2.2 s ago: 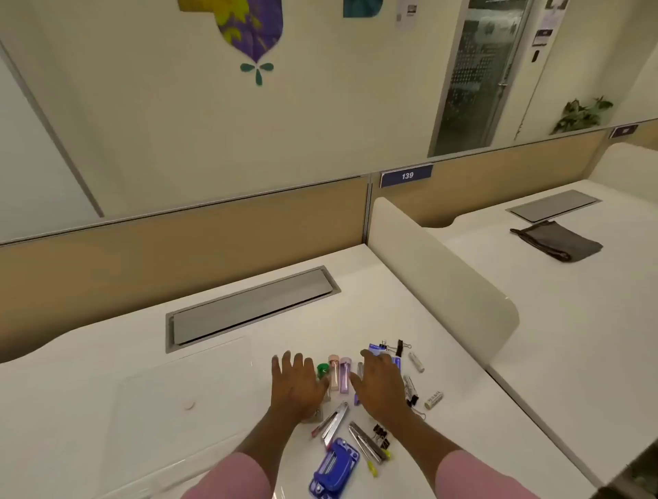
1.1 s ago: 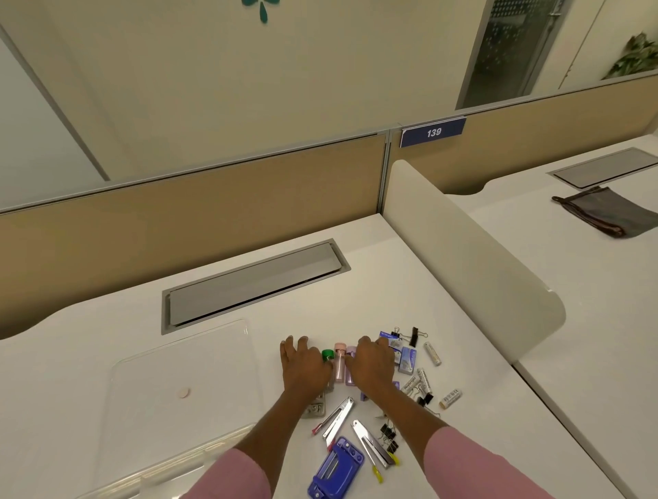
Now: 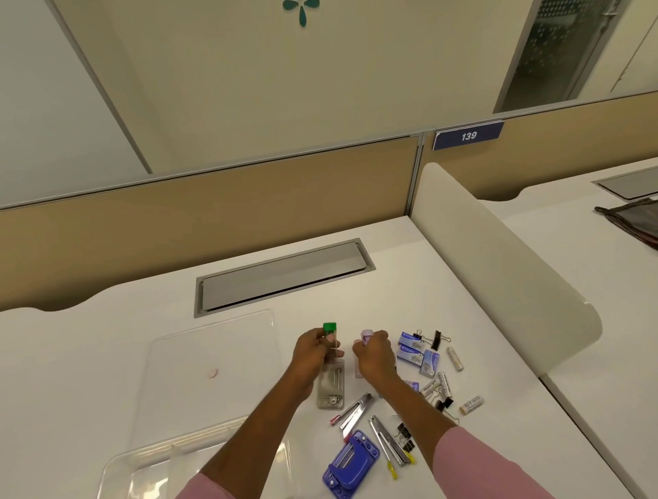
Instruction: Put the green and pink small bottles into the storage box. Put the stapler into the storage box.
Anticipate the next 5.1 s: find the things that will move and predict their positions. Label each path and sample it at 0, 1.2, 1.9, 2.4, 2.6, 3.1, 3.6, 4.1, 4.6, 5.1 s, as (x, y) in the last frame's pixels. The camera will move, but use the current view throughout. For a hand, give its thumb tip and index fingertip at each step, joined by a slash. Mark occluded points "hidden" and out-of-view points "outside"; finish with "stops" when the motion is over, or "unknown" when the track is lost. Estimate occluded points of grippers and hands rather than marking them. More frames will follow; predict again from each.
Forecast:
small bottle with green cap: (330, 339) (290, 368) (131, 487) (126, 497) outside outside outside (129, 498) stops
pink and purple small bottles: (364, 348) (332, 355) (183, 460) (150, 480) outside outside outside stops
silver stapler with pink tip: (353, 414) (353, 414) (353, 414) (353, 414) (353, 414) (353, 414) (353, 414) (353, 414) (353, 414) (366, 405)
left hand: (330, 336)/(335, 333) (288, 365)/(290, 358) (125, 490)/(127, 478) (113, 498)/(105, 490) outside/(109, 493) (112, 492)/(130, 477) (152, 497)/(160, 477) (264, 427)/(260, 424) (352, 410)/(340, 400) (375, 408)/(363, 385)
right hand: (359, 343)/(369, 342) (320, 354)/(322, 354) (149, 474)/(168, 472) (121, 493)/(134, 495) outside outside (173, 493)/(165, 484) (277, 440)/(275, 428) (365, 429)/(361, 420) (382, 422)/(389, 416)

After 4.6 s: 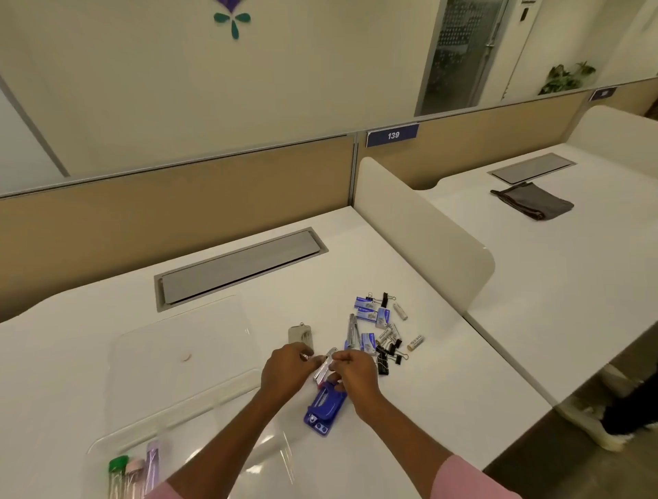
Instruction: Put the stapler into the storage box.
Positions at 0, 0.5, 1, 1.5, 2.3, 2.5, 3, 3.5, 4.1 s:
silver stapler with pink tip: (325, 367) (334, 356) (335, 355) (333, 350) (331, 340) (332, 341) (319, 335) (307, 334) (261, 368)
silver stapler with yellow tip: (353, 382) (351, 380) (346, 376) (349, 367) (362, 333) (360, 318) (354, 316) (351, 317) (301, 342)
silver stapler with blue tip: (352, 332) (352, 332) (352, 332) (352, 332) (352, 332) (352, 332) (349, 333) (340, 323) (291, 349)
left hand: (324, 353)/(312, 350) (342, 354)/(329, 339) (327, 368)/(332, 358) (328, 359)/(329, 343) (333, 336)/(331, 321) (334, 337)/(332, 322) (318, 326)/(321, 318) (305, 325)/(307, 314) (256, 345)/(262, 343)
right hand: (336, 368)/(332, 360) (349, 362)/(354, 358) (354, 376)/(355, 374) (353, 372)/(356, 368) (352, 330)/(353, 332) (347, 321)/(360, 321) (349, 322)/(356, 323) (339, 311)/(345, 318) (285, 336)/(282, 342)

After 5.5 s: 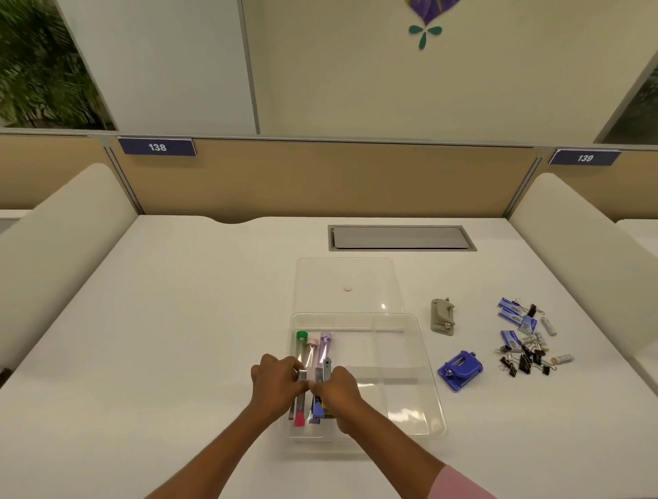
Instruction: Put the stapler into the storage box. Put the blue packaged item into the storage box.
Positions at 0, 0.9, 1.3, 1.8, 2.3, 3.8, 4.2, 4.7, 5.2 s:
silver stapler with pink tip: (301, 398) (296, 414) hidden hidden hidden hidden hidden hidden hidden
silver stapler with yellow tip: (328, 386) (316, 417) (316, 417) hidden hidden hidden hidden hidden hidden
silver stapler with blue tip: (319, 395) (323, 419) (323, 419) hidden hidden hidden hidden hidden hidden
small blue staple boxes: (527, 325) (527, 325) (527, 325) (527, 325) (527, 325) (524, 322) (534, 323) (544, 323) (545, 326)
left hand: (312, 375)/(303, 365) (314, 369)/(313, 367) (358, 355)/(357, 360) (435, 334)/(432, 338) (501, 323)/(490, 322) (528, 340)/(510, 329) (527, 341)/(510, 329) (517, 326)/(509, 329) (530, 339)/(506, 330)
right hand: (309, 384)/(322, 382) (323, 386)/(322, 381) (375, 370)/(371, 363) (457, 353)/(450, 346) (520, 341)/(514, 338) (521, 326)/(527, 315) (527, 325)/(540, 315) (534, 327)/(549, 316) (535, 328)/(549, 316)

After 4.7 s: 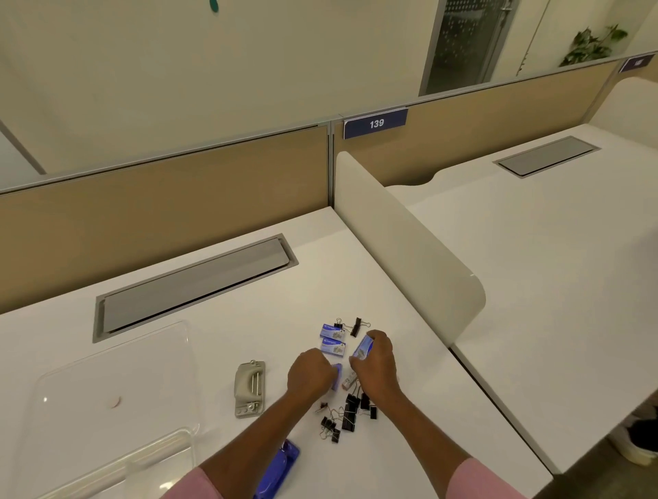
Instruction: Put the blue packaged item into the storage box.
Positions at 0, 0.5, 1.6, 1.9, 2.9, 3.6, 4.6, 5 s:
small blue staple boxes: (336, 377) (344, 375) (315, 331) (323, 327) (326, 330) (247, 359) outside (98, 498)
small blue staple boxes: (363, 348) (366, 349) (356, 342) (341, 343) (330, 351) (292, 354) (114, 498) outside
left hand: (333, 369)/(326, 376) (352, 377)/(328, 371) (314, 335)/(312, 335) (338, 332)/(318, 329) (321, 333)/(317, 330) (247, 361)/(248, 370) outside outside
right hand: (352, 361)/(366, 337) (354, 361)/(368, 336) (343, 358)/(354, 333) (329, 345)/(342, 339) (324, 352)/(333, 341) (275, 366)/(282, 363) outside outside

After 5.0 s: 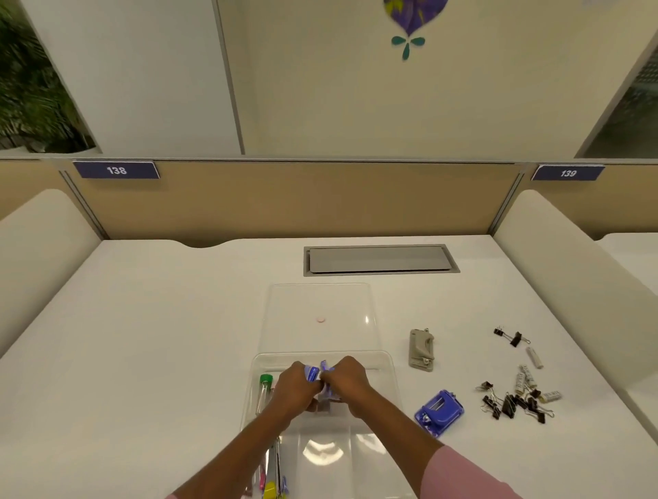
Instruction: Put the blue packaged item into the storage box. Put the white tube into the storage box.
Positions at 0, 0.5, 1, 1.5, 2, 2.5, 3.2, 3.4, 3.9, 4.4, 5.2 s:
small blue staple boxes: (311, 374) (325, 397) (306, 384) stops
small blue staple boxes: (327, 379) (335, 390) stops
small white tube: (550, 396) (550, 396) (550, 396) (550, 396) (550, 396) (543, 399) (547, 396) (558, 385) hidden hidden (451, 359)
small white tube: (534, 357) (534, 357) (534, 357) (534, 357) (534, 357) (534, 357) (534, 357) (534, 357) (533, 353) (537, 353) (448, 360)
bunch of small white tubes: (524, 380) (524, 380) (524, 380) (524, 380) (524, 380) (523, 379) (523, 379) (524, 382) (523, 386) (488, 377) (424, 360)
left hand: (322, 381)/(319, 385) (331, 381)/(318, 375) (357, 365)/(346, 365) (416, 352)/(402, 351) (490, 361)/(473, 349) (531, 370)/(503, 368) (526, 373)/(517, 372) (521, 360)/(514, 359) (536, 366)/(512, 368) (517, 357)/(513, 358) (435, 352)/(437, 356)
right hand: (323, 382)/(329, 381) (344, 381)/(342, 381) (384, 374)/(382, 365) (451, 383)/(446, 375) (519, 386)/(515, 384) (558, 382)/(564, 403) (555, 390)/(565, 402) (565, 381)/(576, 395) (543, 350)/(549, 359) (536, 351)/(547, 362) (450, 358)/(443, 358)

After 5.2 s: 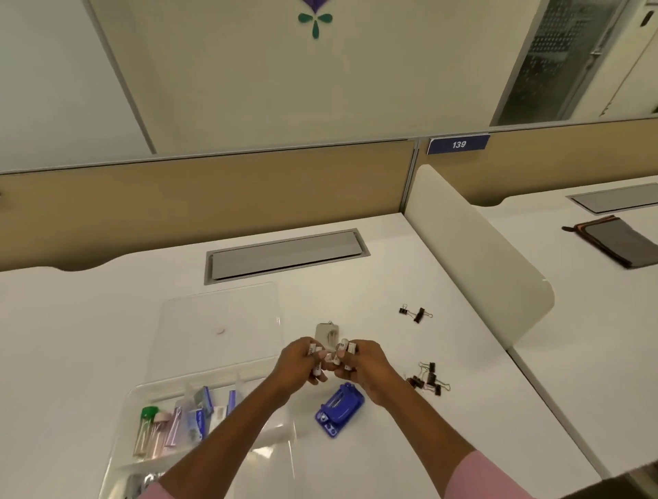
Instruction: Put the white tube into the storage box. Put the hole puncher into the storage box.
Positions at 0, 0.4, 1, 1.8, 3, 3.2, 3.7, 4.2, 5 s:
small white tube: (350, 350) (273, 405) (220, 469) hidden hidden hidden hidden hidden hidden
small white tube: (339, 354) (263, 407) (210, 475) hidden hidden hidden hidden hidden hidden
bunch of small white tubes: (317, 358) (235, 414) (186, 486) hidden hidden hidden hidden hidden hidden
grey hole puncher: (327, 335) (327, 335) (327, 335) (327, 335) (328, 345) (329, 351) (326, 353) (327, 350) (326, 325)
blue hole puncher: (339, 408) (339, 408) (339, 408) (339, 408) (335, 411) (334, 410) (334, 414) (346, 375) (358, 374)
left hand: (322, 350)/(324, 353) (241, 405)/(242, 411) (196, 475)/(189, 486) (204, 469)/(201, 480) (330, 338)/(321, 326) (332, 342)/(339, 317) (318, 348)/(339, 342) (327, 353)/(321, 336) (330, 316)/(313, 328)
right hand: (337, 353)/(332, 353) (254, 412)/(258, 415) (196, 496)/(208, 489) (209, 495)/(218, 463) (342, 380)/(361, 380) (327, 395)/(352, 372) (342, 425)/(338, 390) (339, 387)/(360, 381) (356, 359)/(354, 370)

